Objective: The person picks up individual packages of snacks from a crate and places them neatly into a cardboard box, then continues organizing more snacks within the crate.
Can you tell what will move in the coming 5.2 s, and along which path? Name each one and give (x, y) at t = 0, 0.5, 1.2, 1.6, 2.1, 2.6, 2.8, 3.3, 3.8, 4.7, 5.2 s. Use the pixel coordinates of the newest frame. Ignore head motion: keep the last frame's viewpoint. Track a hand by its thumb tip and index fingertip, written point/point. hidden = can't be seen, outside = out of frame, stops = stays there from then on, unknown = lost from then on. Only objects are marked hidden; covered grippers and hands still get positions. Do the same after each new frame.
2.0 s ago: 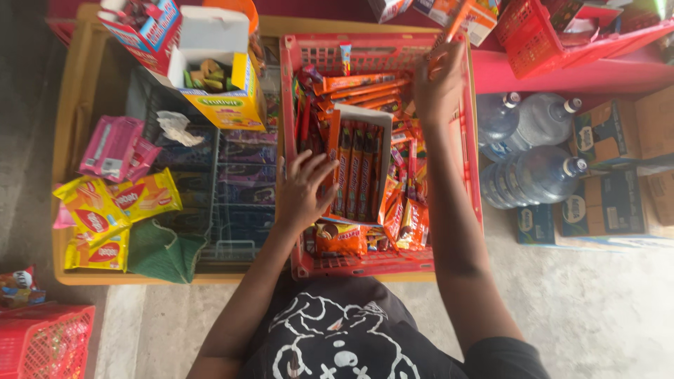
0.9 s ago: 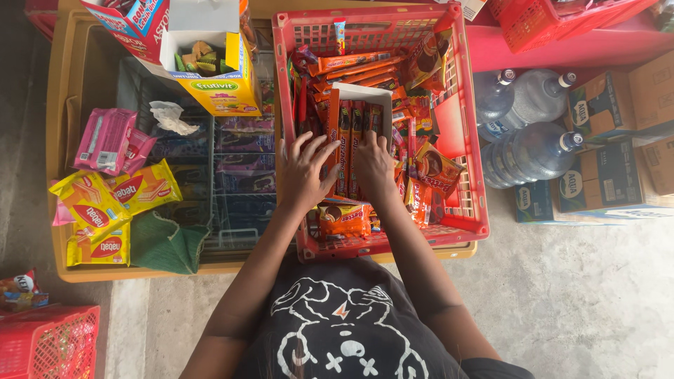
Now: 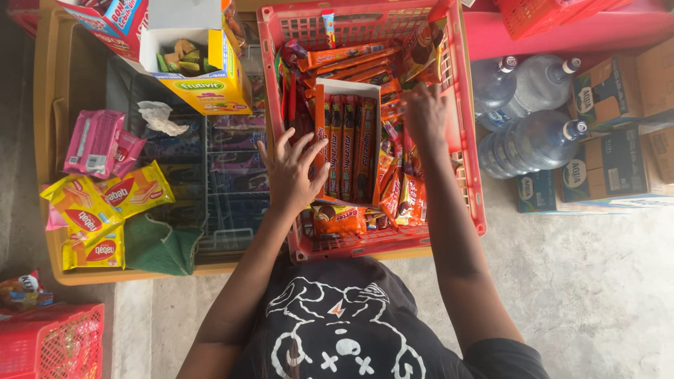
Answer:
orange wafer bar: (395, 105) (441, 54) (344, 149) (338, 138) (338, 147) (338, 147) (338, 147) (338, 147) hidden hidden hidden
orange wafer bar: hidden hidden hidden hidden hidden (401, 102) (411, 105) (411, 88) (357, 141) (344, 143) (351, 151)
right hand: (405, 108)/(404, 103) (468, 87)/(479, 83) (352, 175)/(352, 156) (334, 168)/(331, 144) (422, 68)/(414, 57) (404, 112)/(401, 101) (442, 92)/(441, 92) (412, 143)/(415, 133) (358, 166)/(370, 157) (344, 162)/(349, 131) (393, 102)/(392, 86)

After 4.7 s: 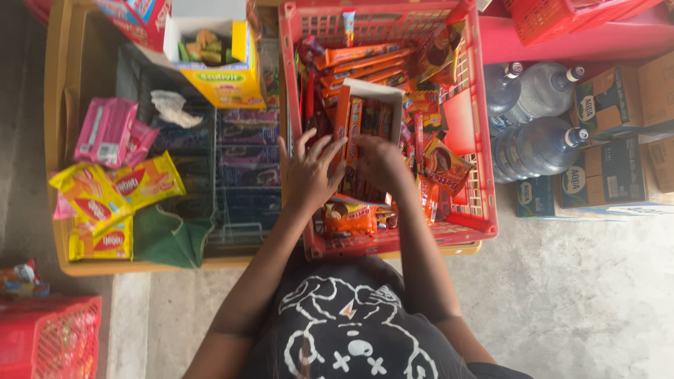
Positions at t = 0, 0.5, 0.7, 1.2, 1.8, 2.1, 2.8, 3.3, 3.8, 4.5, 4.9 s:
orange wafer bar: hidden hidden (408, 86) (434, 98) (412, 119) (384, 134) (381, 145) (379, 145) (384, 150) hidden hidden
orange wafer bar: hidden hidden hidden hidden hidden hidden hidden hidden (417, 89) (429, 99) (432, 110)
left hand: (343, 164)/(342, 139) (346, 165)/(347, 142) (349, 167)/(351, 144) (346, 165)/(349, 142) (328, 158)/(329, 134) (324, 161)/(329, 138) (334, 160)/(335, 146) (341, 160)/(341, 142) (349, 165)/(341, 145) (348, 162)/(343, 140) (348, 160)/(343, 137)
right hand: (355, 162)/(361, 130) (403, 104)/(404, 87) (407, 109)/(409, 88) (463, 101)/(464, 97) (403, 163)/(409, 129) (385, 178)/(392, 138) (367, 171)/(374, 159) (365, 165)/(361, 151) (440, 107)/(442, 87) (452, 103)/(455, 102) (431, 159)/(449, 137)

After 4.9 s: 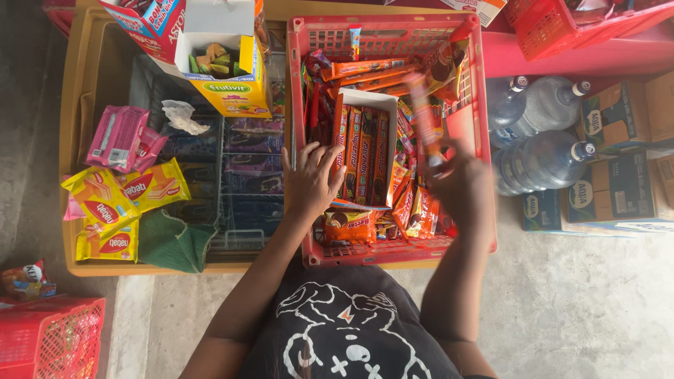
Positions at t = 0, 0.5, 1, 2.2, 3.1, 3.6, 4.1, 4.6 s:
orange wafer bar: (424, 121) (379, 153) (378, 153) (379, 155) (379, 155) hidden hidden hidden
orange wafer bar: (364, 67) (364, 67) (364, 67) (364, 67) (356, 74) (425, 36) (372, 139) (348, 149)
right hand: (423, 169)/(441, 148) (373, 176)/(380, 169) (377, 174)/(377, 174) (414, 147)/(421, 138) (376, 85)/(375, 61) (429, 68)/(433, 62) (386, 167)/(392, 144) (357, 164)/(359, 141)

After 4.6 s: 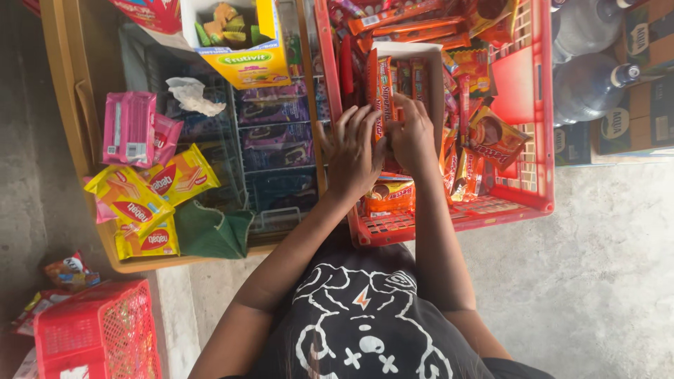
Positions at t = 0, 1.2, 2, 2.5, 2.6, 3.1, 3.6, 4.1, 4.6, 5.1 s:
orange wafer bar: hidden (444, 45) (482, 11) (409, 97) (389, 114) (383, 108) (387, 108) (390, 112) (390, 112) hidden
small bunch of orange wafer bars: hidden hidden (406, 26) (406, 26) (406, 26) (406, 26) (406, 26) (406, 26) (406, 26) (425, 2)
left hand: (384, 141)/(377, 113) (386, 135)/(377, 111) (378, 132)/(366, 105) (374, 132)/(365, 105) (376, 133)/(365, 107) (382, 136)/(372, 108) (381, 136)/(375, 108) (379, 132)/(372, 106) (371, 132)/(364, 113) (364, 131)/(360, 115)
right hand: (395, 121)/(396, 94) (448, 58)/(456, 33) (492, 59)/(496, 53) (405, 130)/(409, 110) (397, 134)/(400, 113) (389, 134)/(390, 105) (395, 131)/(402, 97) (433, 126)/(441, 108) (421, 44)/(431, 3) (442, 32)/(450, 17)

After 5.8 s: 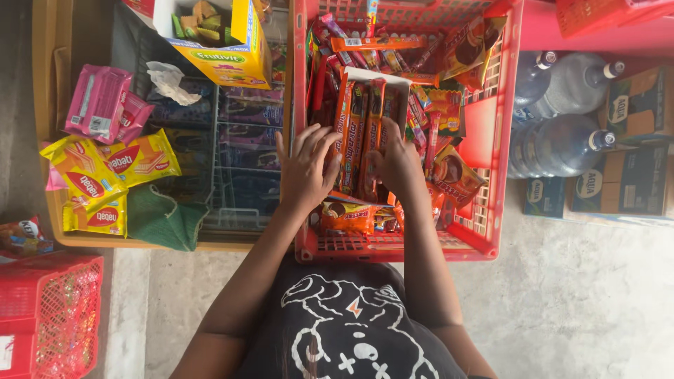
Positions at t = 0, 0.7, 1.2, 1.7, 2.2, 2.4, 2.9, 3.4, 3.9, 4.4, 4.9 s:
small bunch of orange wafer bars: (373, 135) (367, 142) (363, 140) (364, 146) (364, 146) (364, 146) hidden hidden hidden hidden hidden
orange wafer bar: (416, 79) (416, 79) (416, 79) (416, 79) (419, 99) (418, 79) (373, 123) (367, 144) stops
left hand: (339, 155)/(337, 135) (334, 157)/(333, 137) (334, 155)/(332, 136) (339, 158)/(341, 137) (330, 156)/(334, 136) (329, 154)/(333, 138) (327, 156)/(329, 143) (324, 158)/(332, 139) (326, 157)/(333, 137) (329, 155)/(337, 136) (321, 153)/(326, 127)
right hand: (368, 155)/(380, 122) (360, 151)/(369, 119) (358, 148)/(362, 128) (438, 86)/(427, 66) (427, 107)/(431, 101) (422, 122)/(431, 121) (369, 156)/(384, 124) (370, 167)/(366, 140) (358, 161)/(371, 136) (357, 158)/(362, 136) (388, 49)/(387, 33)

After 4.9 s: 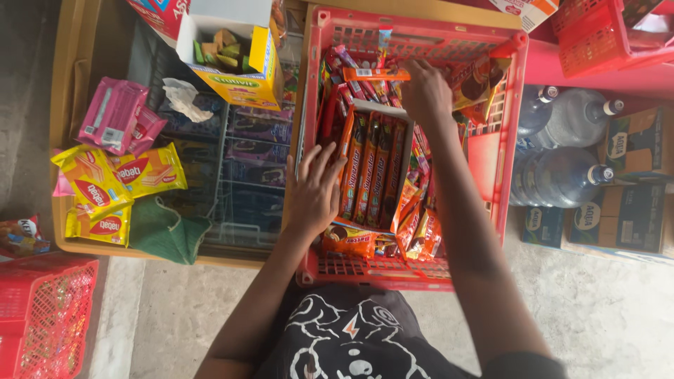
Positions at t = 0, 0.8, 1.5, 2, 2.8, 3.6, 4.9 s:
open orange cardboard snack box: (375, 165) (375, 165) (375, 165) (375, 165) (375, 165) (230, 180) (330, 177)
orange wafer bar: (384, 75) (499, 105) (373, 158) (356, 163) (348, 164) (202, 201) hidden
left hand: (335, 183)/(342, 159) (335, 181)/(339, 157) (338, 181)/(343, 155) (340, 180)/(343, 156) (346, 169)/(333, 176) (190, 213)/(184, 219) (343, 209)/(306, 140)
right hand: (405, 82)/(405, 67) (488, 107)/(503, 99) (369, 171)/(383, 153) (347, 179)/(356, 149) (402, 185)/(424, 187) (311, 196)/(322, 196) (377, 219)/(426, 203)

